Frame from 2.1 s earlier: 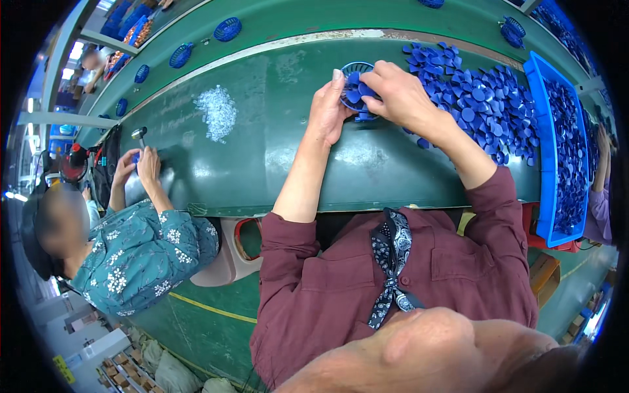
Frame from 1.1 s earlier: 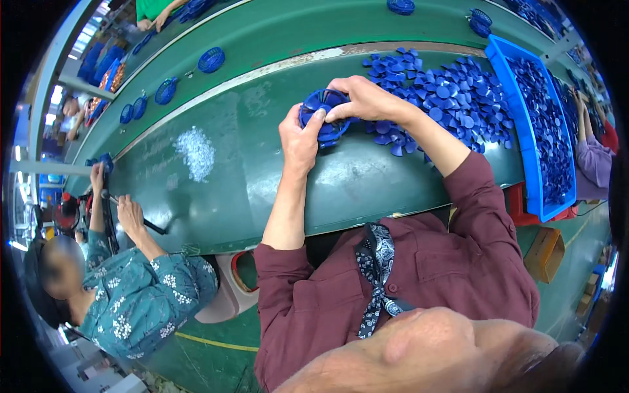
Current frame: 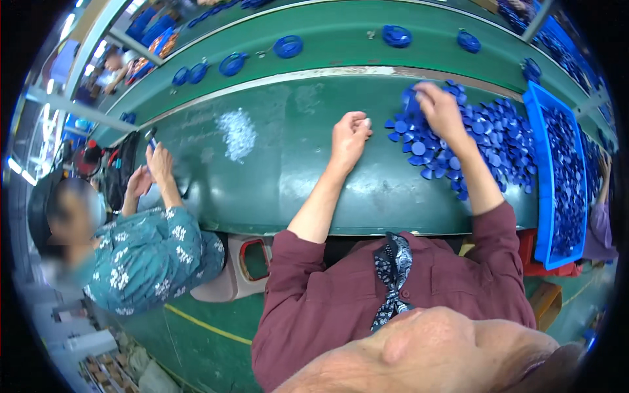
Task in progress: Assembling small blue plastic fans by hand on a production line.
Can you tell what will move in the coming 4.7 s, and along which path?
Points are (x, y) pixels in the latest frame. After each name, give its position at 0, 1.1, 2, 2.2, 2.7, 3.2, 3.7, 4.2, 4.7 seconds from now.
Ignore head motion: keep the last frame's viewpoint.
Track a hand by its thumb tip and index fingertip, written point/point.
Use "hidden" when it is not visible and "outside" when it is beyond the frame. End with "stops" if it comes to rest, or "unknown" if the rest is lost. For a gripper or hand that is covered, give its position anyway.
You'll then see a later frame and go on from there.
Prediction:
blue fan housing: (288, 46) (326, 47) (355, 120) (353, 115) (368, 113) (376, 116) (376, 121) (448, 45) (448, 45)
blue fan housing: (233, 64) (233, 64) (233, 64) (233, 64) (233, 64) (233, 64) (233, 64) (233, 64) (329, 50)
blue fan blade: (413, 98) (362, 163) (364, 181) (363, 185) (368, 209) (377, 120) (376, 123) (448, 44) (448, 44)
left hand: (367, 121)/(364, 116) (353, 64)/(354, 57) (356, 99)/(350, 94) (346, 98)/(344, 94) (354, 100)/(362, 106) (372, 112)/(380, 118) (376, 124)/(373, 117) (359, 90)/(348, 78) (320, 70)/(321, 66)
right hand: (419, 98)/(416, 89) (369, 175)/(366, 161) (365, 172)/(361, 162) (367, 176)/(362, 168) (372, 211)/(367, 196) (383, 135)/(383, 119) (377, 131)/(381, 125) (449, 89)/(450, 78) (444, 93)/(443, 82)

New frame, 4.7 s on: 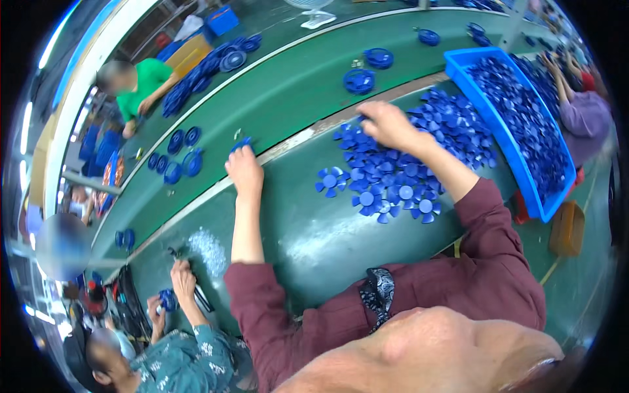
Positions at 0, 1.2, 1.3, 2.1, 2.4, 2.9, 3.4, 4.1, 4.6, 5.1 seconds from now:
blue fan housing: (242, 149) (247, 254) (247, 254) (247, 254) (247, 254) (247, 254) (247, 254) (247, 254) (275, 228) (278, 226)
blue fan housing: (193, 163) (208, 166) (212, 167) (303, 175) (271, 189) (277, 210) (303, 222) (291, 201) (313, 127) (313, 127)
blue fan blade: (362, 122) (311, 229) (312, 227) (328, 255) (328, 250) (328, 237) (299, 233) (290, 204) (313, 127) (313, 127)
blue fan blade: (331, 181) (331, 181) (331, 181) (331, 181) (331, 181) (331, 181) hidden hidden (325, 188) (326, 194)
left hand: (249, 158)/(248, 154) (193, 165)/(193, 165) (197, 166)/(196, 166) (286, 158)/(284, 152) (265, 180)/(274, 176) (272, 191)/(287, 185) (313, 193)/(320, 189) (285, 191)/(279, 186) (266, 197)/(264, 199) (269, 188)/(290, 185)
right hand: (367, 126)/(362, 114) (345, 231)/(343, 225) (346, 229)/(344, 224) (344, 226)/(334, 216) (341, 233)/(336, 219) (350, 215)/(347, 197) (326, 206)/(321, 191) (309, 168)/(320, 164) (339, 179)/(330, 173) (339, 182)/(329, 171)

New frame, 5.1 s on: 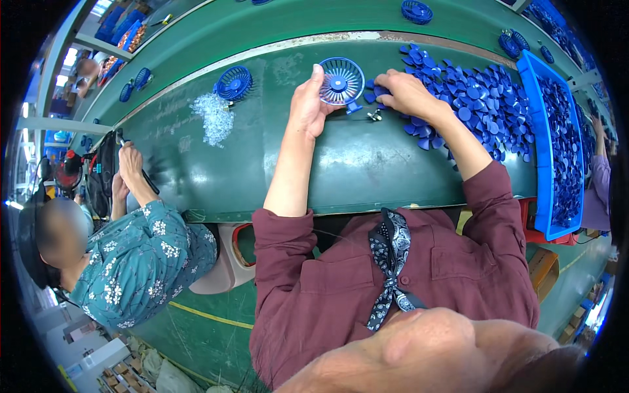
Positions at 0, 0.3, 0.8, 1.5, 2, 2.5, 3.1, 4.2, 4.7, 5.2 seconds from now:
blue fan housing: (340, 82) (342, 83) (347, 85) (439, 9) stops
blue fan housing: (234, 84) (234, 84) (234, 84) (237, 84) (319, 91) (317, 79) (347, 86) (352, 109) (356, 112) (369, 111)
blue fan blade: (378, 92) (351, 83) (345, 85) (439, 9) stops
blue fan blade: hidden hidden hidden (412, 54) (410, 51) (373, 126) (348, 89) (351, 109) (355, 112) (368, 112)
left hand: (316, 65)/(336, 74) (326, 67)/(346, 75) (350, 79)/(347, 74) (270, 82)/(252, 74) (309, 78)/(296, 84) (304, 70)/(311, 79) (345, 77)/(351, 80) (258, 135)/(254, 131) (267, 92)/(264, 92) (370, 108)/(366, 103)
right hand: (386, 94)/(379, 80) (361, 88)/(363, 70) (363, 88)/(366, 63) (410, 47)/(417, 36) (407, 55)/(412, 45) (384, 131)/(374, 118) (353, 97)/(355, 82) (360, 110)/(363, 107) (361, 115)/(364, 110) (376, 113)/(376, 106)

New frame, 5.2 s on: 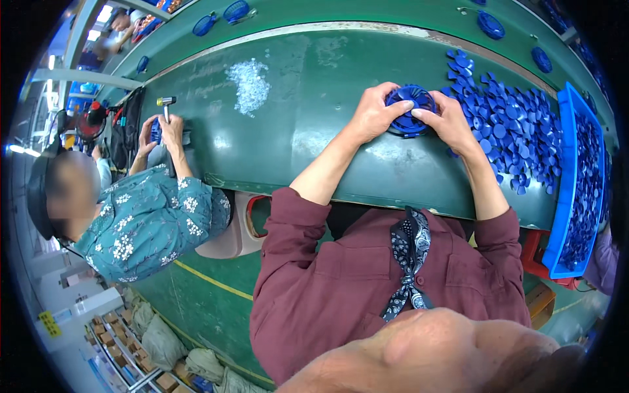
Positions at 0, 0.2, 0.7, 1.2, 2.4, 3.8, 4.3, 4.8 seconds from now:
blue fan housing: (410, 108) (400, 102) (469, 6) stops
blue fan housing: (236, 12) (236, 12) (236, 12) (236, 12) (236, 12) (388, 62) (405, 73) (442, 101)
blue fan housing: (204, 26) (204, 26) (204, 26) (204, 26) (231, 12) (350, 98) stops
blue fan blade: (409, 109) (400, 102) (469, 6) stops
blue fan blade: hidden hidden (455, 60) (464, 47) (389, 85) (393, 139) (417, 161) (442, 115)
left hand: (409, 105)/(406, 99) (400, 98)/(393, 91) (389, 88)/(384, 82) (393, 90)/(390, 83) (238, 20)/(233, 11) (372, 54)/(363, 45) (376, 54)/(370, 51) (406, 73)/(416, 87)
right hand: (415, 111)/(416, 104) (404, 105)/(413, 99) (454, 64)/(461, 56) (462, 53)/(463, 42) (395, 129)/(396, 112) (401, 126)/(392, 113) (409, 155)/(409, 135) (433, 123)/(439, 102)

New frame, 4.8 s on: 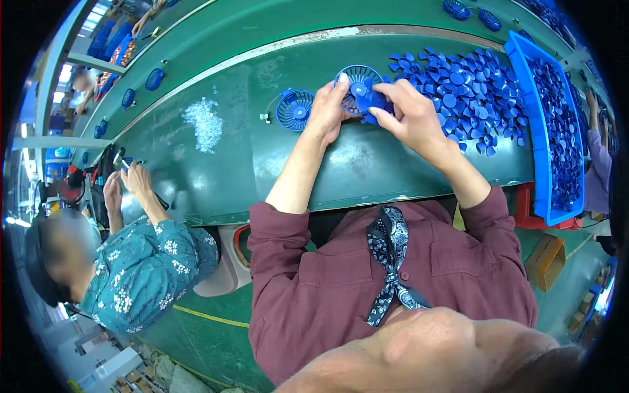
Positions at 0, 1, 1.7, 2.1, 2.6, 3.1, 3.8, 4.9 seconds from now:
blue fan housing: (358, 90) (364, 97) (472, 16) stops
blue fan housing: (296, 109) (296, 109) (307, 113) (301, 78) (312, 76) (348, 86) (383, 91) (413, 3)
blue fan blade: (371, 103) (366, 98) (488, 22) stops
blue fan blade: hidden hidden hidden (421, 104) (420, 125) (441, 87) (415, 93) (413, 3)
left hand: (341, 74)/(356, 84) (362, 94)/(359, 89) (304, 97)/(304, 89) (285, 72)/(291, 73) (291, 78)/(299, 74) (309, 76)/(318, 79) (328, 85)/(329, 79) (323, 84)/(320, 78)
right hand: (377, 114)/(377, 92) (366, 103)/(367, 95) (383, 62)/(385, 59) (363, 89)/(360, 84) (362, 123)/(359, 117) (348, 92)/(357, 79) (344, 93)/(350, 72) (436, 35)/(435, 29)

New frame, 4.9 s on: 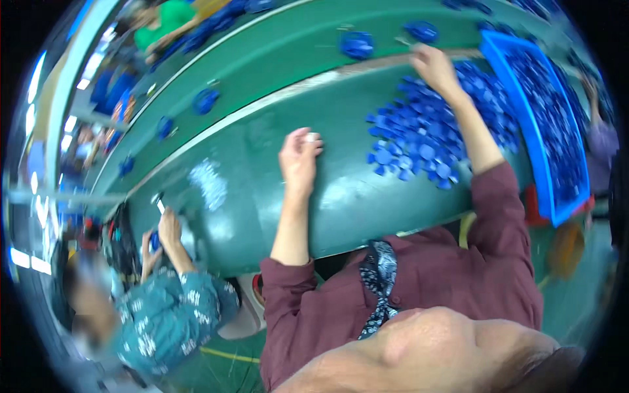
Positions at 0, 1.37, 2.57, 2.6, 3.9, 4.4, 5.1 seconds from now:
blue fan housing: (205, 100) (315, 141) (329, 147) (329, 147) (340, 38) stops
blue fan housing: (165, 128) (165, 128) (165, 128) (165, 128) (165, 128) (165, 128) (252, 68)
blue fan blade: hidden (378, 150) (333, 148) (333, 148) (340, 38) stops
blue fan blade: hidden hidden hidden hidden (374, 163) (351, 172) (352, 172)
left hand: (314, 135)/(311, 128) (291, 152)/(295, 137) (329, 132)/(339, 133) (330, 133)/(338, 132) (324, 134)/(324, 131) (258, 94)/(246, 89) (279, 99)/(271, 99)
right hand: (415, 62)/(414, 55) (383, 156)/(373, 141) (343, 151)/(343, 138) (343, 151)/(341, 137) (386, 167)/(380, 161) (359, 181)/(352, 165) (358, 183)/(353, 167)

